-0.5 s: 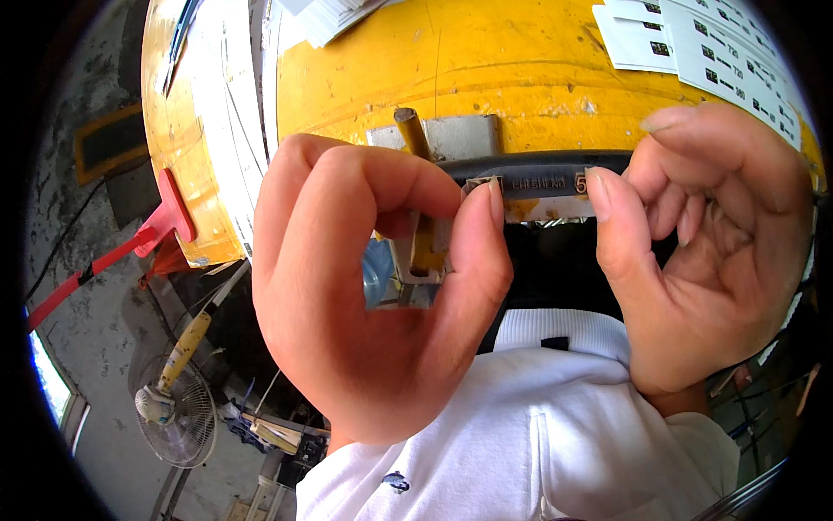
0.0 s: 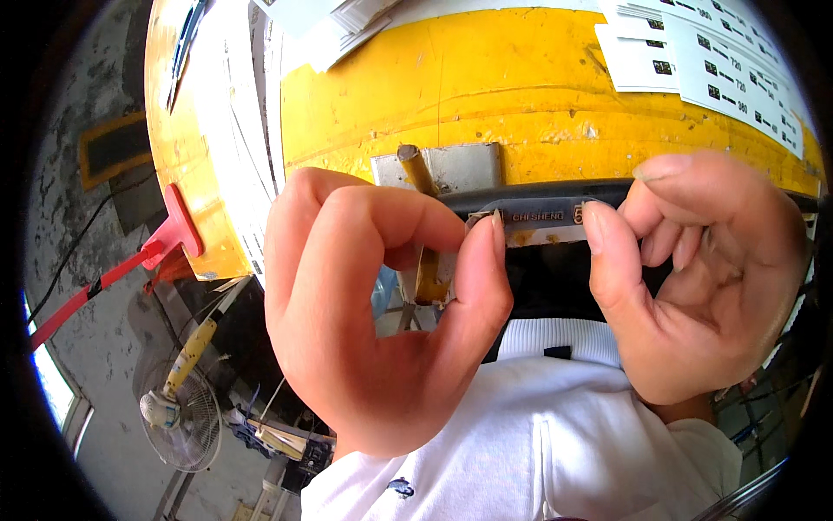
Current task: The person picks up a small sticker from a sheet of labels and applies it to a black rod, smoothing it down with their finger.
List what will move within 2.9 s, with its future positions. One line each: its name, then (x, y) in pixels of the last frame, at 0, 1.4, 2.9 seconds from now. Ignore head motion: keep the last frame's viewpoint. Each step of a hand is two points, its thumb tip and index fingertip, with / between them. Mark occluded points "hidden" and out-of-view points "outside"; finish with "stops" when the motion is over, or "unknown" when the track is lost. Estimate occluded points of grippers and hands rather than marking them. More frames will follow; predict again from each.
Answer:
small sticker with gold 540 lettering: (540, 216) (550, 223) (556, 196)
long black rod: (612, 191) (644, 208) (639, 205)
left hand: (467, 229)/(432, 256) (453, 247)/(425, 267) (412, 224)/(396, 228)
right hand: (608, 219)/(664, 145) (562, 291)/(516, 228) (627, 296)/(573, 203)

